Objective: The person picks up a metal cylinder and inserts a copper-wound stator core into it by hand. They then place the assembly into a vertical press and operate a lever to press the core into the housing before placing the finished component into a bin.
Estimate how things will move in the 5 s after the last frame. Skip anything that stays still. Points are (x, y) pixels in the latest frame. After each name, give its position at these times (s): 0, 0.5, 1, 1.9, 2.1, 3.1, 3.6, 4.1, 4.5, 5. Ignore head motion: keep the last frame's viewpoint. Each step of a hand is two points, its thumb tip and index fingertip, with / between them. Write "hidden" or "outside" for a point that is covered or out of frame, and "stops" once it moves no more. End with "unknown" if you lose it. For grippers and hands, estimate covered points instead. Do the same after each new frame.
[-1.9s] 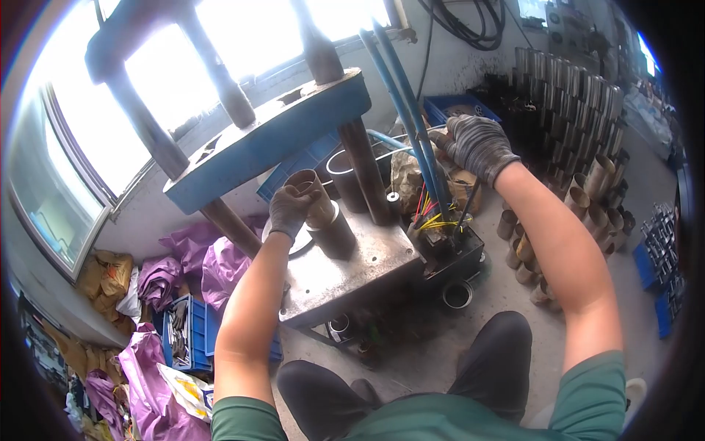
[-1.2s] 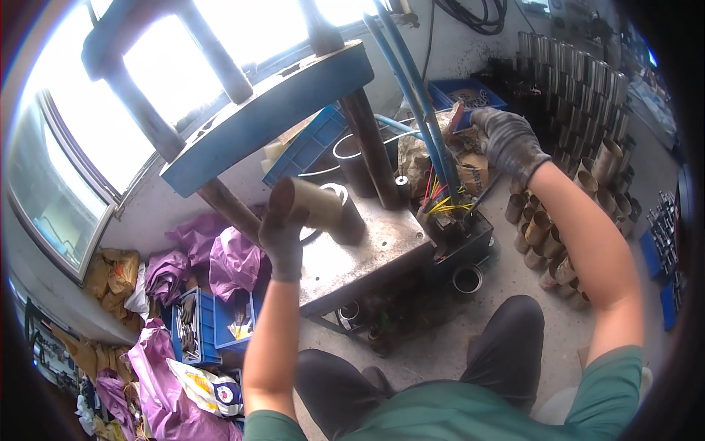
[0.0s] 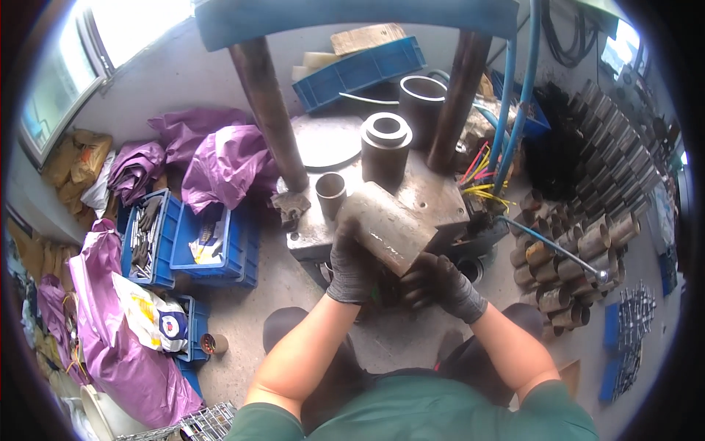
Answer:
empty dull steel motor housing: (386, 227) (430, 236) (426, 232) (445, 244) (455, 248) (555, 284) (586, 322) (575, 298) (589, 314) (589, 314)
left hand: (346, 217)/(370, 198) (393, 228)/(407, 210) (397, 229)/(426, 232) (443, 276)/(416, 220) (444, 284)/(421, 226) (410, 286)/(410, 280) (401, 315)/(392, 303) (372, 304)/(370, 293) (375, 218)/(371, 207) (353, 193)/(351, 191)
right hand: (447, 254)/(407, 257) (472, 247)/(421, 245) (423, 278)/(446, 244) (468, 251)/(462, 241) (470, 251)/(458, 240) (556, 289)/(556, 287) (590, 326)/(587, 332) (566, 299)/(560, 300) (509, 265)/(509, 250) (377, 155)/(377, 124)

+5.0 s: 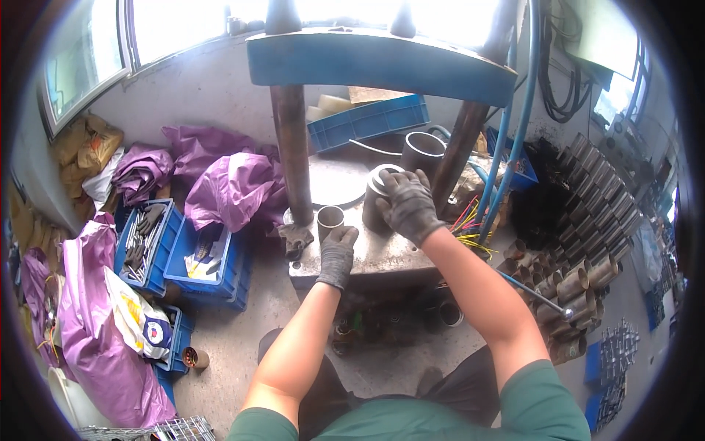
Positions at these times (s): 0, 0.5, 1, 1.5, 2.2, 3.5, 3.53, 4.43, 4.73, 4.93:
wide thick-walled steel sleeve: (381, 204) (389, 212) (421, 235) (431, 247) (422, 237) (389, 198) stops
narrow thick-walled steel sleeve: (387, 178) (403, 192) hidden hidden (358, 253) (403, 248) (403, 249) (420, 220) stops
copper-wound stator core: hidden hidden (393, 228) (400, 244) (320, 253) (363, 246) (362, 248) (387, 274) (396, 289) (407, 303)
left hand: (353, 231)/(351, 230) (354, 223)/(356, 225) (382, 228)/(371, 216) (402, 252)/(392, 225) (321, 240)/(314, 230) (371, 256)/(353, 223) (369, 253)/(353, 224) (362, 261)/(379, 240) (387, 290)/(397, 257) (405, 315)/(418, 277)
right hand: (381, 200)/(384, 172) (382, 213)/(394, 178) (439, 240)/(447, 219) (450, 252)/(460, 217) (443, 225)/(440, 223) (421, 252)/(418, 246) (422, 251)/(419, 245) (437, 255)/(440, 238) (416, 278)/(401, 298) (420, 275)/(400, 302)

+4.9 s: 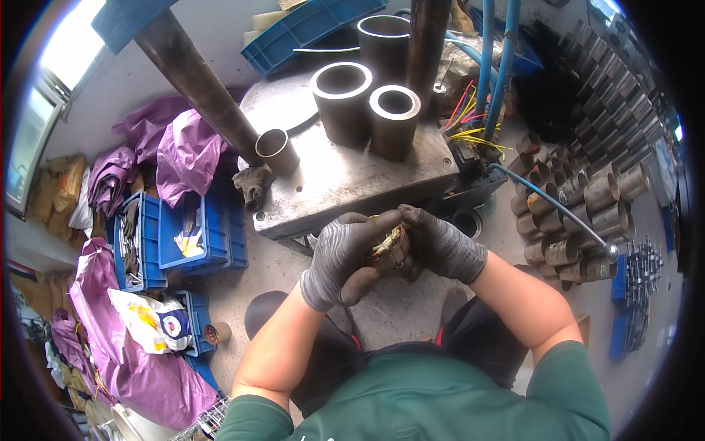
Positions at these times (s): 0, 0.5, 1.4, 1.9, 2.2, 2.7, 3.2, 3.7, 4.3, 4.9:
copper-wound stator core: (390, 247) (386, 243) (416, 224) (614, 280) hidden hidden hidden hidden hidden hidden
left hand: (378, 279)/(396, 211) (353, 238)/(357, 195) (332, 200)/(343, 173) (310, 208)/(315, 174) (329, 211)/(333, 180) (365, 212)/(370, 190) (230, 257)/(221, 255) outside outside outside
right hand: (404, 202)/(387, 239) (405, 235)/(384, 239) (432, 237)/(429, 216) (612, 280)/(619, 283) (613, 390)/(614, 393) (611, 374)/(611, 373) (504, 222)/(499, 214) (463, 208)/(452, 210) (468, 209)/(457, 212) (464, 220)/(461, 218)

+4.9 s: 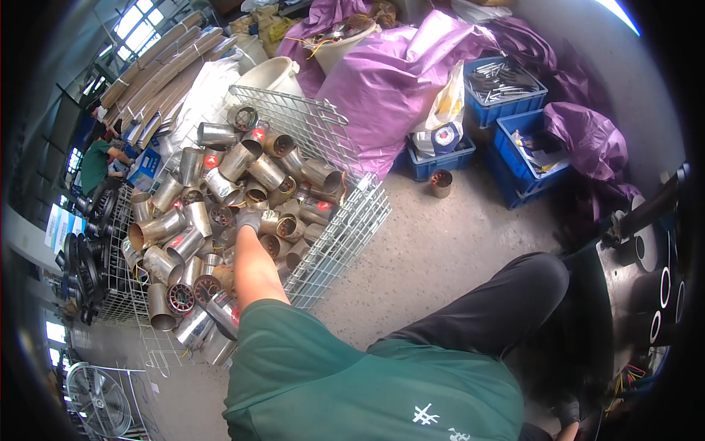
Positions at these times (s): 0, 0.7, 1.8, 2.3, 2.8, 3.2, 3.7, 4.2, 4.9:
shiny motor housing with coloured wires: (321, 175) (324, 180) (349, 167) (636, 284) (617, 372) (614, 358) (611, 359) (606, 362) (604, 365)
left hand: (255, 210)/(246, 209) (332, 185)/(315, 167) (344, 158)/(344, 150) (636, 263)/(642, 260) (596, 359)/(612, 346) (599, 371)/(621, 336) (591, 378)/(631, 333) (589, 384)/(632, 338) (611, 332)/(619, 323)
right hand: (557, 397)/(556, 394) (553, 406)/(552, 403) (559, 371)/(573, 346) (598, 357)/(588, 331) (617, 388)/(619, 363) (596, 361)/(618, 361) (593, 364)/(626, 362) (619, 380)/(613, 348) (611, 386)/(609, 370)

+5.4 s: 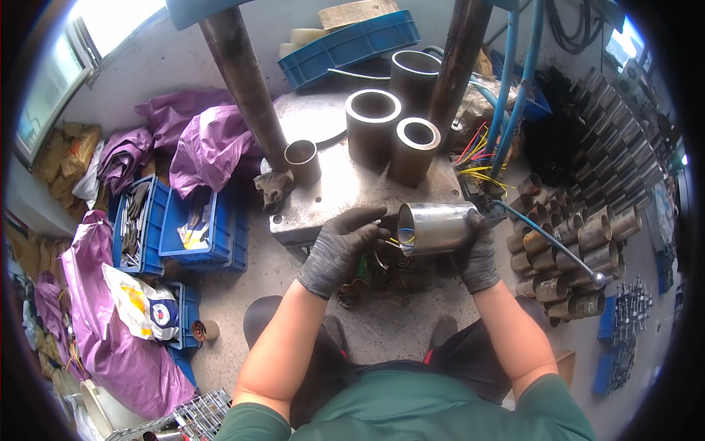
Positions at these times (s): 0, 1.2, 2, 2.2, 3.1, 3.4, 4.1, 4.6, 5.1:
shiny motor housing with coloured wires: (437, 228) (422, 78) (384, 87) (380, 86) (374, 92) (374, 81) (386, 80) stops
left hand: (376, 222)/(382, 213) (429, 282)/(425, 261) (430, 290)/(429, 271) (433, 294)/(432, 274) (429, 303)/(428, 284) (423, 299)/(426, 277) (397, 295)/(397, 277) (375, 301)/(380, 283) (401, 264)/(403, 244)
right hand: (475, 213)/(453, 206) (441, 76)/(458, 49) (365, 58)/(381, 42) (359, 64)/(379, 40) (359, 61)/(374, 48) (364, 61)/(382, 36) (535, 330)/(537, 326) (439, 397)/(437, 393) (538, 322)/(537, 318)

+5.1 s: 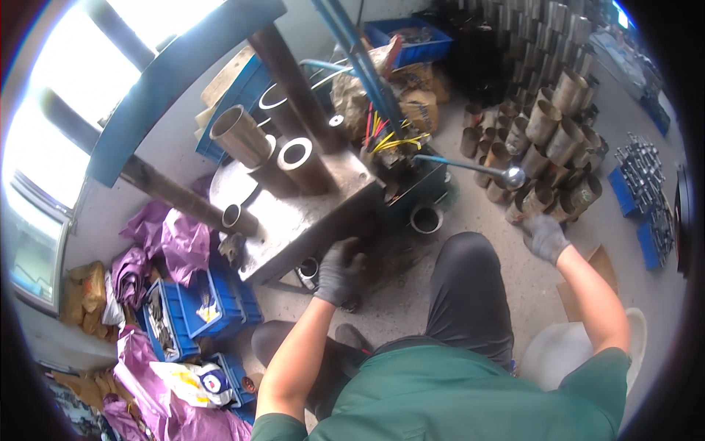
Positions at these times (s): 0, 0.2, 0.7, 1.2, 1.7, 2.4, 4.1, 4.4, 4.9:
narrow thick-walled steel sleeve: (306, 166) (306, 166) (287, 173) (299, 211) (203, 169) (196, 121) (224, 120) (219, 125) (218, 125)
small thin-walled steel tube: (239, 219) (239, 219) (239, 219) (239, 219) (239, 219) (239, 219) (187, 106) (185, 101) (187, 99)
blue press lever with ball knob: (468, 166) (468, 166) (421, 156) (420, 125) (419, 128) (418, 137) (460, 161) (454, 188) (454, 190)
left hand: (352, 261)/(345, 244) (316, 214)/(286, 202) (300, 155)/(253, 158) (311, 198)/(295, 195) (218, 168)/(179, 158) (202, 103)/(194, 102) (200, 94)/(186, 97) (212, 103)/(191, 113) (214, 105)/(191, 115)
right hand: (522, 238)/(522, 234) (508, 153)/(508, 143) (437, 131)/(430, 120) (384, 59)/(398, 48) (394, 62)/(401, 62) (405, 83)/(406, 70) (494, 194)/(481, 184) (485, 249)/(492, 240) (480, 246)/(491, 242)

